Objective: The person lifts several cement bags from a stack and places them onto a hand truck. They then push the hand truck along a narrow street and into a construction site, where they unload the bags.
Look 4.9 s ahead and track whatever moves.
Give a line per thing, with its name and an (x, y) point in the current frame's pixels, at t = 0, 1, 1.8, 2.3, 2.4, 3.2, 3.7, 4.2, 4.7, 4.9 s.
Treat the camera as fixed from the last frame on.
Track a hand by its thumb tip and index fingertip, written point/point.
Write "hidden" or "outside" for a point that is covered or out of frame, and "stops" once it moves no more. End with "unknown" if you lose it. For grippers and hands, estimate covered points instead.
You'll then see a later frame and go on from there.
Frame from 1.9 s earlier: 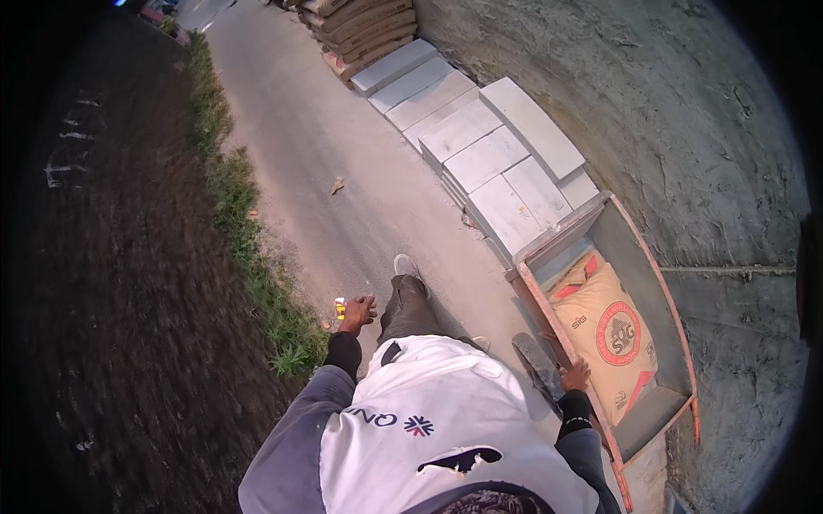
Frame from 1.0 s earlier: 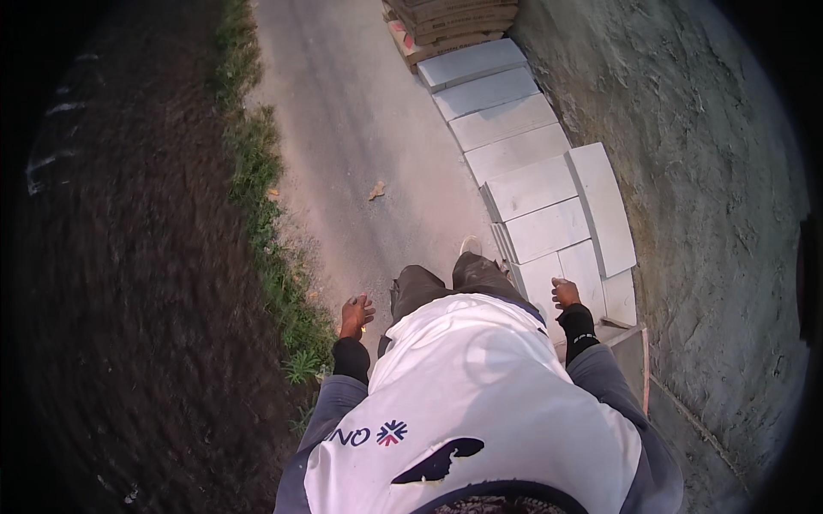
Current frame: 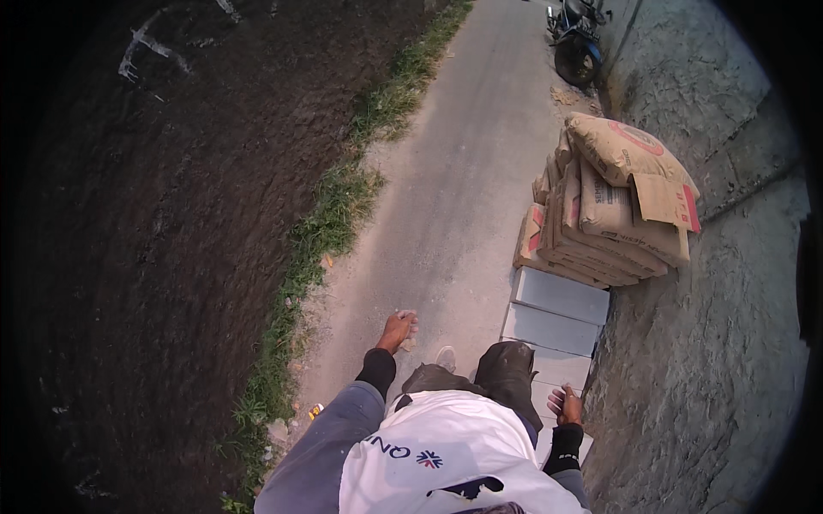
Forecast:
folded cardboard piece with red edge: (666, 202) hidden (663, 213) (658, 217) (660, 219) (609, 143) (435, 186) (437, 145) (461, 129) (492, 100)
left hand: (413, 313)/(415, 315) (467, 405)/(473, 410) (467, 400)/(468, 402) (460, 405)/(459, 408) (457, 404)/(455, 407) (381, 350)/(381, 352) (404, 224)/(420, 232) (426, 167)/(426, 173) (452, 118)/(451, 129) (480, 86)/(478, 97)
right hand: (568, 385)/(561, 386) (634, 199)/(620, 201) (645, 220)/(637, 221) (641, 221)/(636, 224) (644, 223)/(638, 225) (585, 175)/(578, 183) (446, 206)/(443, 219) (474, 145)/(468, 161) (550, 179)/(543, 185) (548, 200)/(539, 205)

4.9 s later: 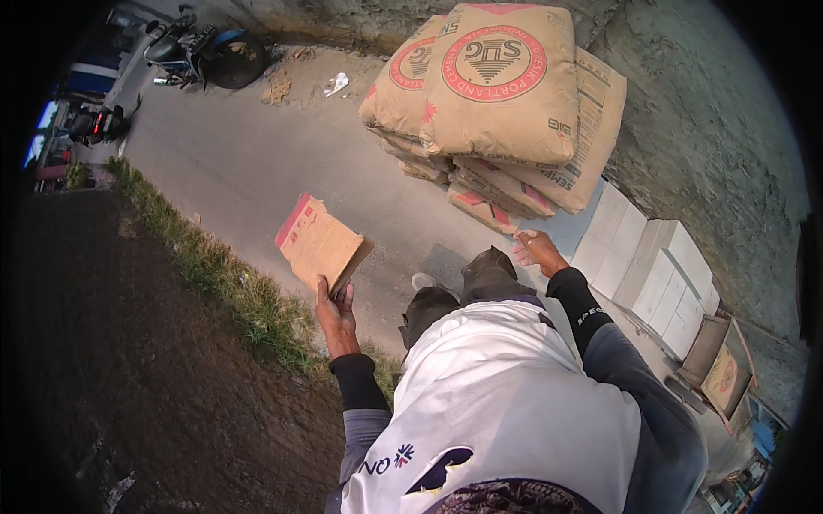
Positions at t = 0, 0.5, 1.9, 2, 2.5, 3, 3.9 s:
folded cardboard piece with red edge: (321, 244) (279, 172) (308, 84) stops
left hand: (317, 279)/(327, 276) (281, 177)/(291, 176) (382, 63)/(388, 76) (371, 77)/(376, 89) (383, 54)/(388, 66) (452, 15)/(456, 20) (477, 10)/(485, 21)
right hand: (518, 232)/(513, 240) (532, 251)/(526, 259) (491, 212)/(475, 209) (490, 202)/(474, 197) (490, 173)/(473, 169) (487, 184)/(481, 176) (475, 185)/(480, 188)

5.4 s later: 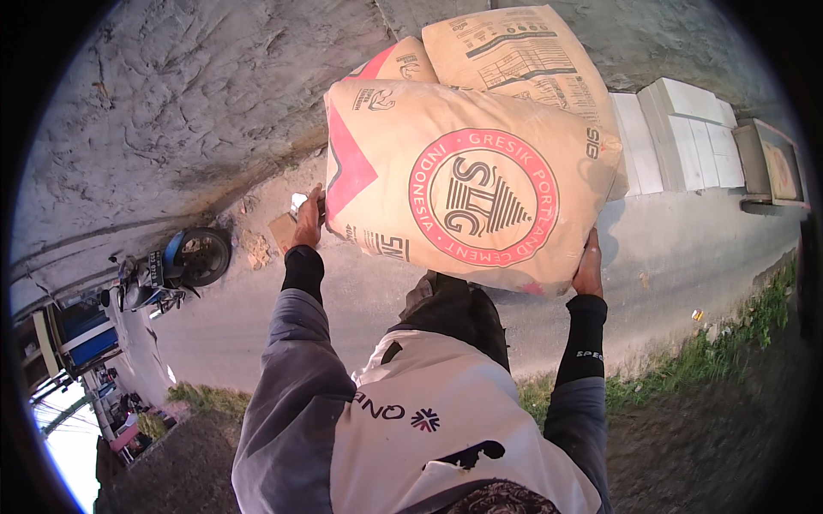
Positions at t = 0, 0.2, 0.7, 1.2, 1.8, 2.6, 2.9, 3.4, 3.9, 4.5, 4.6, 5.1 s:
brown cement bag with red round logo: (469, 186) (472, 180) (468, 178) (458, 173) (519, 216) (720, 249) (752, 240) (779, 214) (789, 206) hidden (792, 198) (789, 197)
left hand: (321, 190)/(331, 190) (334, 139)/(348, 140) (344, 139)/(346, 131) (315, 165)/(334, 163) (422, 180)/(430, 185) (620, 145)/(612, 153) (695, 144)/(684, 151) (745, 155)/(735, 159) (768, 160)/(761, 164) unknown
right hand: (595, 224)/(574, 214) (598, 213)/(580, 208) (598, 214)/(582, 210) (581, 212)/(570, 209) (587, 273)/(581, 266) (728, 320)/(719, 310) (755, 303)/(745, 299) (785, 256)/(777, 255) (794, 242)/(788, 243) unknown

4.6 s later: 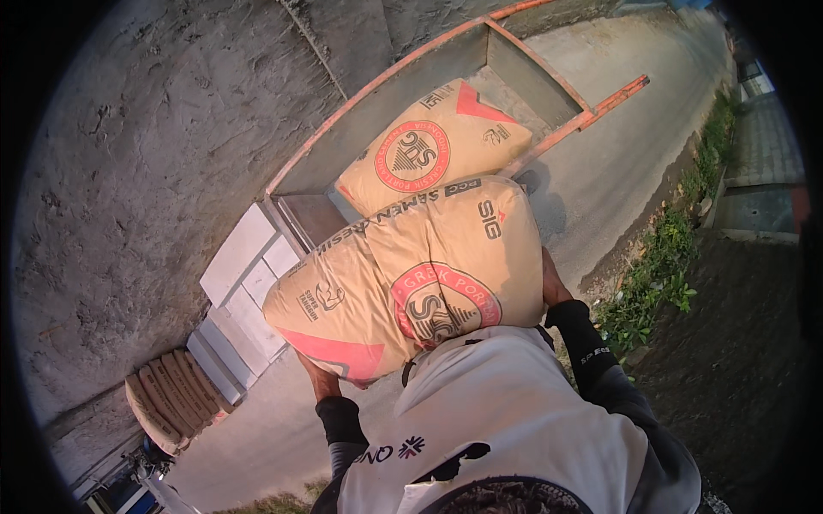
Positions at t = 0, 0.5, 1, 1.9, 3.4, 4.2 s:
brown cement bag with red round logo: (409, 278) (429, 261) (450, 147) (445, 139) (442, 129) (442, 129)
right hand: (517, 258)/(512, 257) (537, 228)/(532, 226) (563, 100)/(550, 113) (509, 67)/(522, 88) (545, 257)/(544, 254) (397, 364)/(401, 357)

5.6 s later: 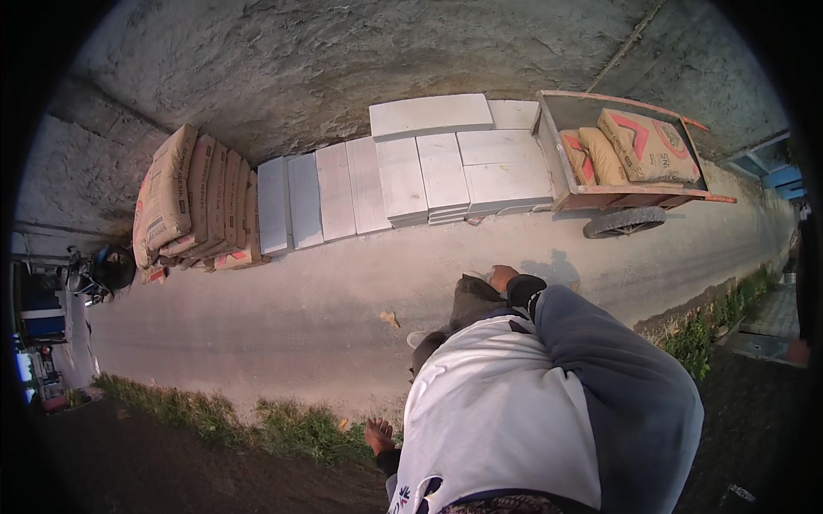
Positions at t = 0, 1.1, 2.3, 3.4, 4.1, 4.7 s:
left hand: (366, 417)/(375, 415) (372, 391)/(379, 392) (313, 418)/(322, 416) (242, 416)/(250, 415) (230, 411)/(234, 411) (232, 401)/(239, 403)
right hand: (483, 281)/(490, 275) (485, 265)/(489, 268) (197, 240)/(194, 219) (184, 231)/(185, 208) (183, 235)/(189, 216) (178, 236)/(183, 216)

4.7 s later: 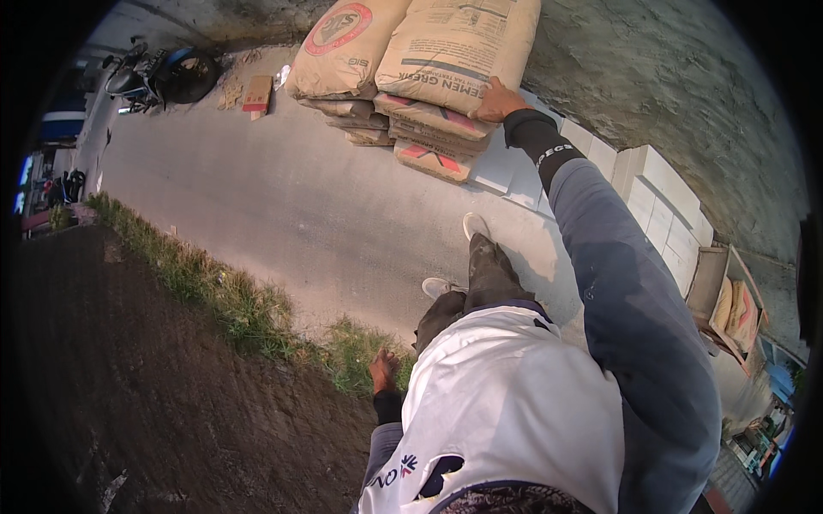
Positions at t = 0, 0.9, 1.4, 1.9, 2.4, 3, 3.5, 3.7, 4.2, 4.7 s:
left hand: (382, 349)/(387, 351) (384, 181)/(388, 191) (364, 73)/(359, 76) (373, 71)/(370, 72) (363, 76)/(373, 89) (360, 95)/(376, 104) (368, 87)/(382, 91) (364, 87)/(378, 93) (397, 70)/(381, 98) (392, 73)/(382, 94)
right hand: (472, 115)/(484, 94) (467, 122)/(477, 110) (468, 120)/(475, 104) (502, 95)/(517, 101) (496, 100)/(511, 107) (502, 104)/(513, 110) (520, 82)/(521, 96) (526, 47)/(525, 62) (536, 5)/(533, 16) (536, 1)/(522, 7)

